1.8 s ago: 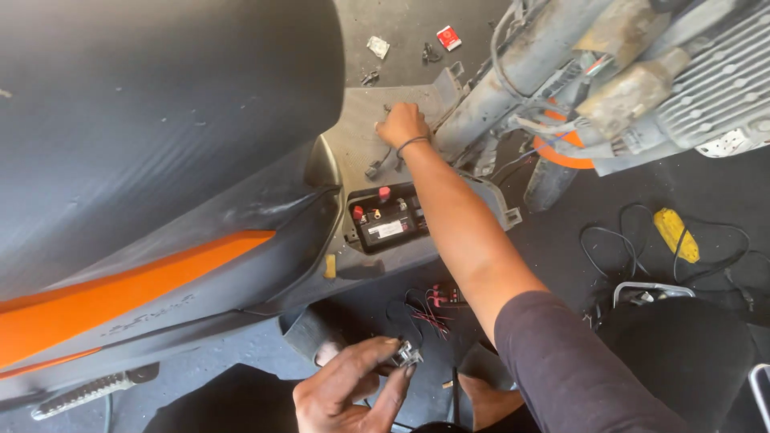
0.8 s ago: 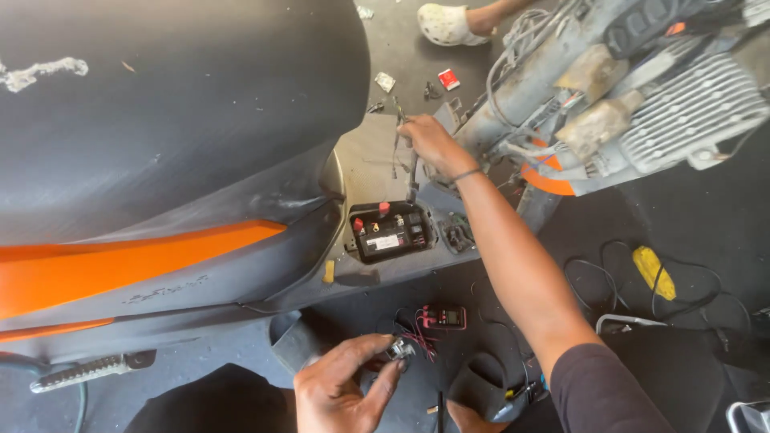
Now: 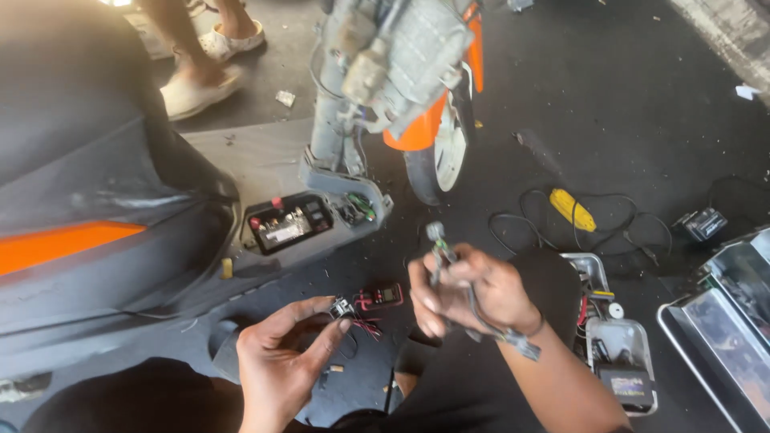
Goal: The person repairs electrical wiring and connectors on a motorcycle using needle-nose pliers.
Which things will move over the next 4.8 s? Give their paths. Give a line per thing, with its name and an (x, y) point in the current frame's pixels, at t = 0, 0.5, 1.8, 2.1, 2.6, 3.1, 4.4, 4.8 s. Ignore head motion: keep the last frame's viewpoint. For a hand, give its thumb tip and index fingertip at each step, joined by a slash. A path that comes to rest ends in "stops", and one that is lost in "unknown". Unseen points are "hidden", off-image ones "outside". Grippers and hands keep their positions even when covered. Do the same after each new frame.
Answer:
small black and grey switch: (342, 308) (394, 334) (358, 345) (352, 349) (360, 350) (367, 352) (356, 358) (349, 359)
short wiring harness with connectors: (474, 301) (482, 369) (451, 405) (439, 393) (431, 371) (417, 363) stops
left hand: (346, 320)/(334, 303) (400, 352)/(389, 328) (361, 353)/(354, 340) (353, 357)/(348, 344) (363, 359)/(350, 346) (371, 364)/(352, 349) (362, 369)/(351, 357) (354, 372)/(335, 344)
right hand: (451, 270)/(437, 279) (473, 375)/(496, 381) (428, 390)/(430, 402) (424, 355)/(420, 364) (396, 352)/(386, 335) (383, 352)/(378, 340) (373, 359)/(371, 354) (387, 348)/(378, 342)

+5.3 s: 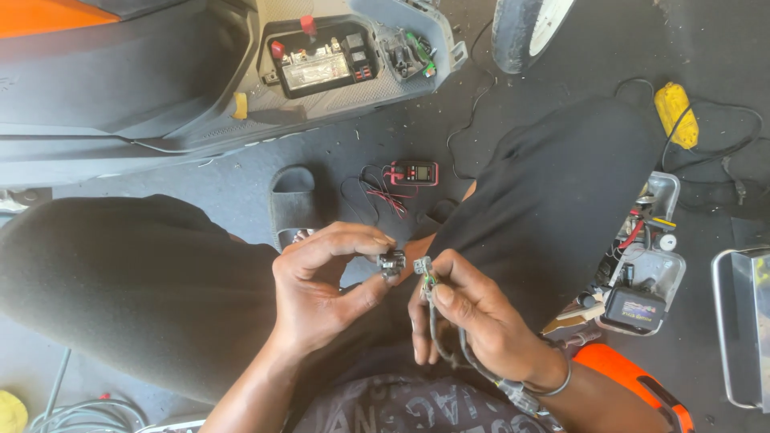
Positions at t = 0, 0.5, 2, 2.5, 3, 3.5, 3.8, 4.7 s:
short wiring harness with connectors: (454, 337) (443, 336) (432, 336) (431, 332) (440, 319) (435, 319) (425, 318) (425, 318)
right hand: (437, 289)/(429, 302) (426, 289)/(420, 299) (414, 288)/(400, 295) (412, 285)/(397, 286) (430, 270)/(424, 264) (432, 267)/(427, 270) (421, 269)/(420, 274) (421, 265)/(418, 274)

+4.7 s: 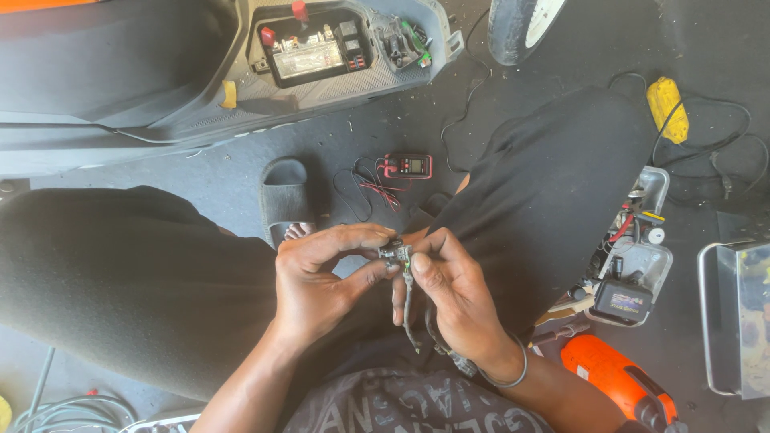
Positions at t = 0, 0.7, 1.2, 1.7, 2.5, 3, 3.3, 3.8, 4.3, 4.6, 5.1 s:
short wiring harness with connectors: (421, 313) (423, 312) (422, 316) (421, 315) (420, 313) (423, 312) (422, 314) (416, 310) (406, 301) (400, 296) (412, 297)
left hand: (397, 264)/(384, 246) (394, 264)/(381, 247) (397, 266)/(388, 254) (398, 267)/(389, 254) (397, 260)/(389, 243) (396, 257)/(391, 241) (397, 258)/(391, 242) (395, 256)/(390, 237) (392, 250)/(387, 233) stops
right hand: (417, 259)/(414, 268) (421, 264)/(417, 269) (418, 274)/(418, 282) (414, 265)/(416, 282) (417, 254)/(414, 275) (416, 251)/(417, 271) (413, 249)/(412, 268) (410, 254)/(412, 265) (403, 248)/(407, 262) (401, 247)/(403, 251) (405, 248)/(402, 248)

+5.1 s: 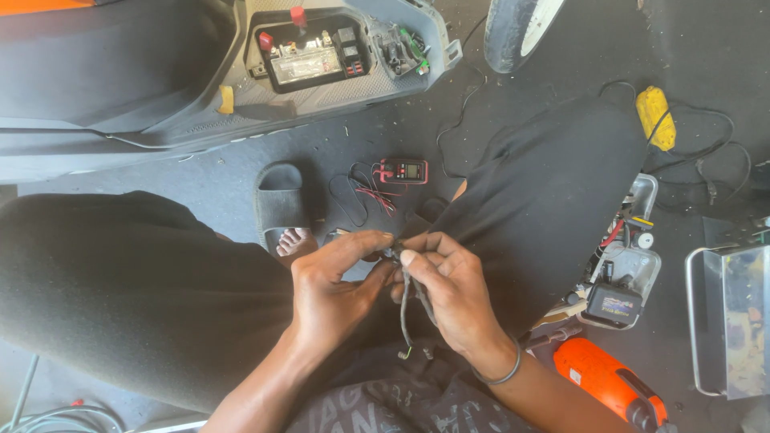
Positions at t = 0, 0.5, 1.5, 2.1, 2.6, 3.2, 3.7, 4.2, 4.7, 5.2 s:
short wiring harness with connectors: (413, 304) (415, 300) (410, 302) (410, 315) (408, 302) (402, 312) (410, 317) (430, 316) (430, 315) (437, 317)
left hand: (392, 258)/(389, 238) (396, 252)/(393, 234) (387, 259)/(385, 231) (385, 271)/(385, 260) (375, 267)/(375, 255) (375, 271)/(373, 260) (390, 277)/(390, 254) (390, 276)/(390, 254) (392, 277)/(392, 260) (398, 274)/(392, 255)
right hand: (406, 255)/(402, 254) (399, 247)/(392, 241) (393, 250)/(387, 237) (392, 277)/(391, 250) (389, 283)/(400, 242) (389, 285)/(395, 286) (402, 278)/(409, 273) (415, 273)/(418, 274) (418, 277)/(423, 277) (424, 265)/(428, 279)

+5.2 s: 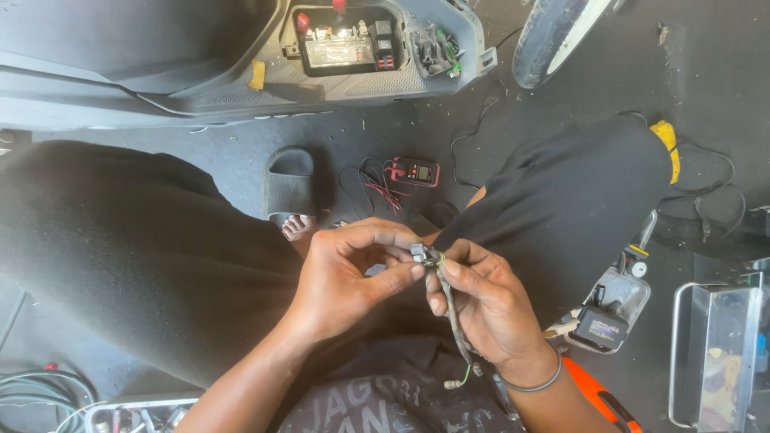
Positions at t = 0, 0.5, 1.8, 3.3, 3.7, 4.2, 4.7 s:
small black and grey switch: (423, 254) (418, 259) (419, 270) (417, 264) (419, 265) (420, 264) (411, 261)
short wiring harness with connectors: (454, 318) (437, 313) (435, 323) (433, 309) stops
left hand: (423, 270)/(420, 251) (414, 272)/(415, 256) (417, 276)/(417, 263) (404, 274)/(416, 254) stops
right hand: (446, 264)/(447, 279) (433, 286)/(439, 283) (427, 296)/(439, 294) (421, 281)/(426, 270) (422, 282)/(431, 280) (423, 279)/(429, 275) (423, 284)/(422, 273)

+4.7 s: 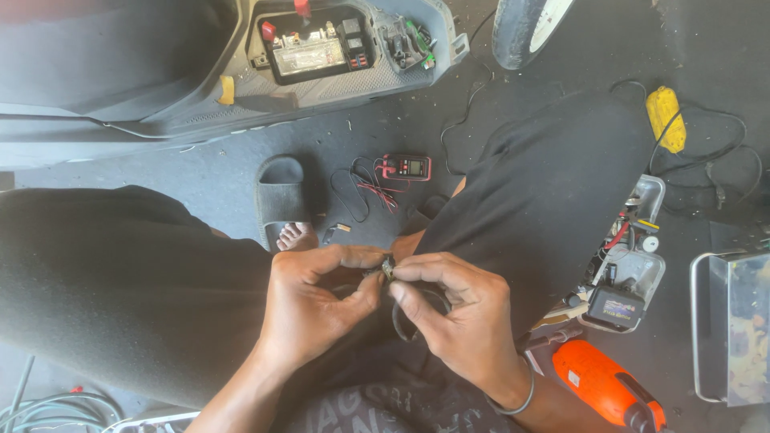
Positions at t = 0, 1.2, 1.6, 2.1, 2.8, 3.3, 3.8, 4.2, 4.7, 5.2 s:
small black and grey switch: (386, 266) (386, 265) (386, 263) (383, 273) (387, 259) (392, 258) (387, 276) (368, 286) (367, 288) (374, 276)
short wiring harness with connectors: (407, 315) (406, 306) (418, 306) (424, 316) (429, 297) (433, 291) (428, 306) (418, 314) (414, 309) (423, 303)
left hand: (380, 276)/(383, 261) (378, 266)/(382, 253) (381, 271)/(382, 259) (380, 282)/(380, 266) (380, 271)/(382, 254) (385, 271)/(383, 252) (381, 289)/(377, 271) (367, 291)/(362, 262) (365, 284)/(363, 270) (370, 278)/(370, 262)
right hand: (398, 288)/(396, 277) (404, 303)/(403, 254) (390, 311)/(401, 258) (395, 315)/(389, 275) (392, 291)/(392, 249) (394, 280)/(394, 246) (391, 296)/(390, 261) (385, 304)/(383, 270) (382, 302)/(373, 267) (381, 296)/(377, 264)

